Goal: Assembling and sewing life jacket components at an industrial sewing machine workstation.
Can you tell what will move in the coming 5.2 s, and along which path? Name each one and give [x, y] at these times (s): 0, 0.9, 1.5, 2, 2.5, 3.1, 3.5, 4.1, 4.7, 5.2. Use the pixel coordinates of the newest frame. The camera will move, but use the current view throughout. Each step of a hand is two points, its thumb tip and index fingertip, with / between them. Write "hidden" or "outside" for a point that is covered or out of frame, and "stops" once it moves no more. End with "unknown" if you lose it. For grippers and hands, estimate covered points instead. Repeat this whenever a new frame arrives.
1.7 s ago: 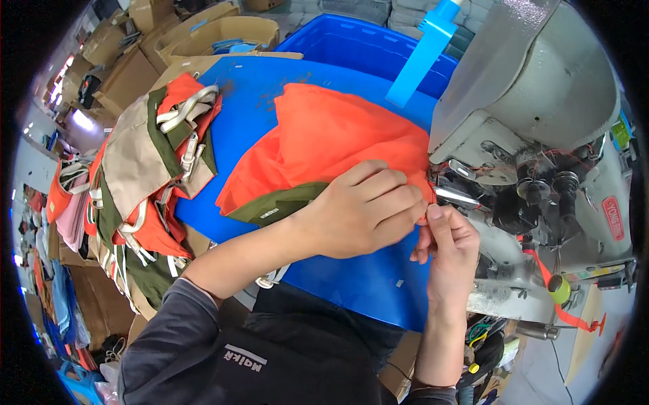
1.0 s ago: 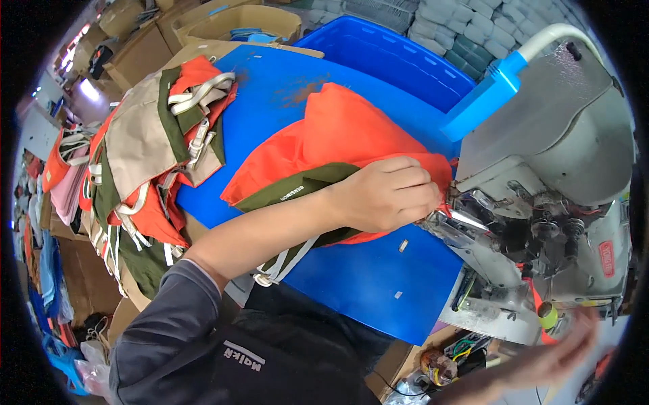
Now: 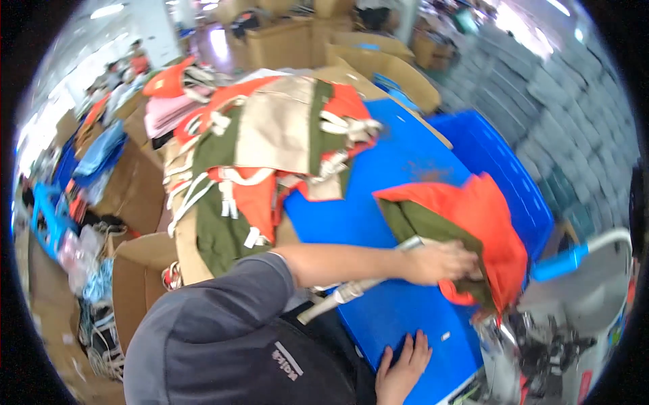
orange and olive life jacket panel with straps: [467, 233] [497, 287] stops
orange, olive and beige life jacket panel with reflective strip: [269, 142] [262, 156] [216, 177] [208, 159] [329, 228] [386, 242] [342, 175] [400, 207] outside [367, 245]
left hand: [444, 283]/[461, 275] [357, 172]/[366, 165] [226, 183]/[201, 157] [195, 66]/[197, 71] [425, 148]/[420, 114] [453, 118]/[437, 105] outside outside unknown
right hand: [390, 350]/[411, 336] [380, 325]/[408, 302] [348, 315]/[367, 289] [356, 326]/[380, 299] [410, 278]/[438, 243] [388, 308]/[414, 269] [401, 334]/[430, 310] [464, 297]/[532, 291] [418, 295]/[436, 275] [424, 300]/[417, 291]

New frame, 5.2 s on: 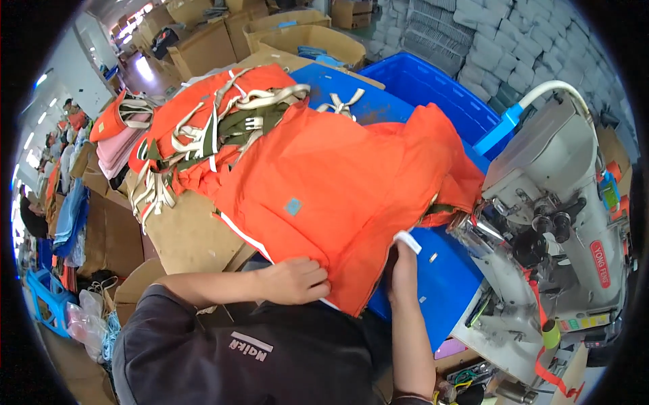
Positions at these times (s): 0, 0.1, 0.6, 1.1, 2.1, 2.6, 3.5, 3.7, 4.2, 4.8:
orange, olive and beige life jacket panel with reflective strip: [324, 197] [323, 195] [288, 54] [275, 74] [400, 56] [345, 77] [304, 219] [301, 214] [317, 254] [323, 238]
left hand: [314, 293]/[318, 287] [317, 283]/[320, 278] outside unknown
right hand: [399, 233]/[391, 228] [399, 228]/[391, 224] [380, 226]/[373, 216] [364, 225]/[363, 203] [357, 259]/[357, 239] [408, 209]/[391, 195] [389, 251]/[394, 241] [370, 236]/[379, 219] [407, 315]/[433, 301] [435, 200]/[434, 199]

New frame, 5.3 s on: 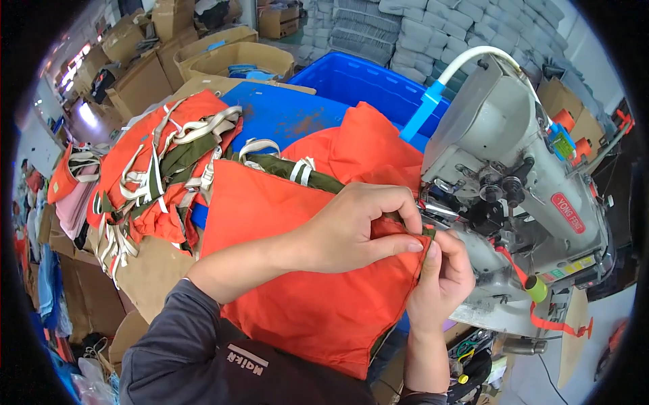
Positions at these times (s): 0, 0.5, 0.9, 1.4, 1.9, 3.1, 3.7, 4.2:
orange, olive and beige life jacket panel with reflective strip: [309, 271] [309, 268] [313, 266] [314, 259] [317, 258] [319, 255] [315, 259] [311, 249]
left hand: [412, 248]/[407, 232] [411, 249]/[414, 230] [408, 248]/[408, 238] [415, 219]/[412, 216] [420, 209]/[410, 212] [415, 195]/[415, 200] [354, 201]/[350, 170] [283, 193]/[274, 160]
right hand: [423, 241]/[425, 235] [422, 253]/[423, 249] [420, 250]/[424, 251] [418, 231]/[417, 234] [427, 219]/[421, 223] unknown

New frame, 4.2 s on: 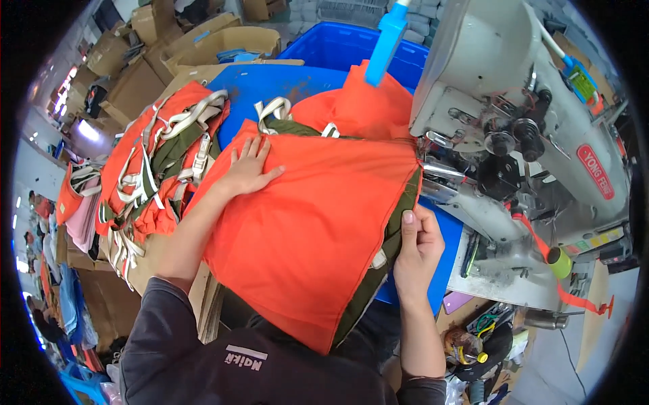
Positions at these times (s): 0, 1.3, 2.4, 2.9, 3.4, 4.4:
orange, olive and beige life jacket panel with reflective strip: [309, 228] [301, 225] [331, 239] [313, 215] [311, 215] [322, 214]
left hand: [280, 171]/[267, 138] [400, 234]/[412, 200] [384, 185]/[404, 175] [416, 212]/[421, 178] [404, 228]/[417, 194] [352, 224]/[341, 158]
right hand: [408, 214]/[402, 205] [404, 224]/[410, 197] [406, 205]/[411, 178] [421, 198]/[421, 178] [428, 193]/[425, 181] [395, 215]/[400, 203]

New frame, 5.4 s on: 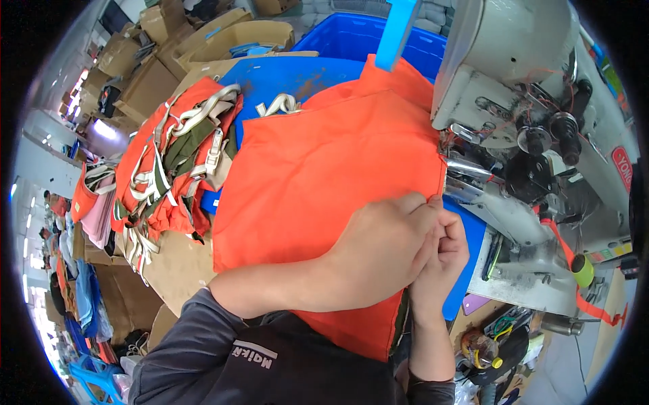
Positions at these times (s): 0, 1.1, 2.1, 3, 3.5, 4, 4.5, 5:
orange, olive and beige life jacket panel with reflective strip: [330, 202] [333, 186] [330, 180] [340, 176] [335, 179] [335, 175] [336, 157] [338, 176]
left hand: [424, 229]/[442, 200] [417, 218]/[434, 192] [436, 207]/[439, 181] [298, 163]/[288, 137] [415, 238]/[422, 198] [429, 227]/[442, 200] [428, 238]/[431, 201] [348, 263]/[362, 242]
right hand: [431, 215]/[425, 209] [437, 196]/[429, 189] [443, 200]/[438, 185] [431, 201]/[431, 187] [413, 242]/[419, 219] [434, 225]/[428, 208] [430, 218]/[436, 198] [402, 275]/[412, 263]

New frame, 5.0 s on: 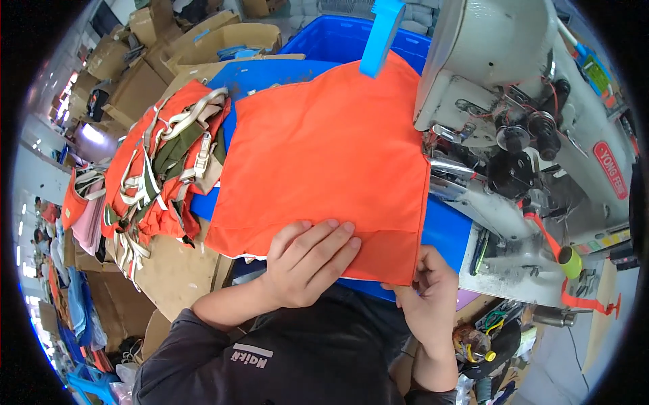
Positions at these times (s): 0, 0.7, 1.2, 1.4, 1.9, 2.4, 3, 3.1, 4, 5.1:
orange, olive and beige life jacket panel with reflective strip: [324, 177] [324, 171] [325, 159] [322, 149] [324, 133] [321, 132] [317, 135] [316, 135] [317, 134] [310, 127]
left hand: [337, 261]/[350, 241] [385, 274]/[408, 247] [385, 256]/[413, 226] [386, 241]/[414, 211] [390, 210]/[420, 184] [393, 203]/[415, 180] [397, 208]/[414, 188] [397, 208]/[414, 187] [395, 198]/[409, 178] [406, 160]/[417, 146]
right hand: [390, 272]/[399, 260] [395, 276]/[405, 284] [405, 256]/[407, 267] [410, 240]/[410, 252] [415, 207]/[413, 221] [420, 192]/[415, 207] [440, 182]/[422, 202] [438, 182]/[421, 202] [431, 174]/[415, 198] [620, 255]/[626, 258]

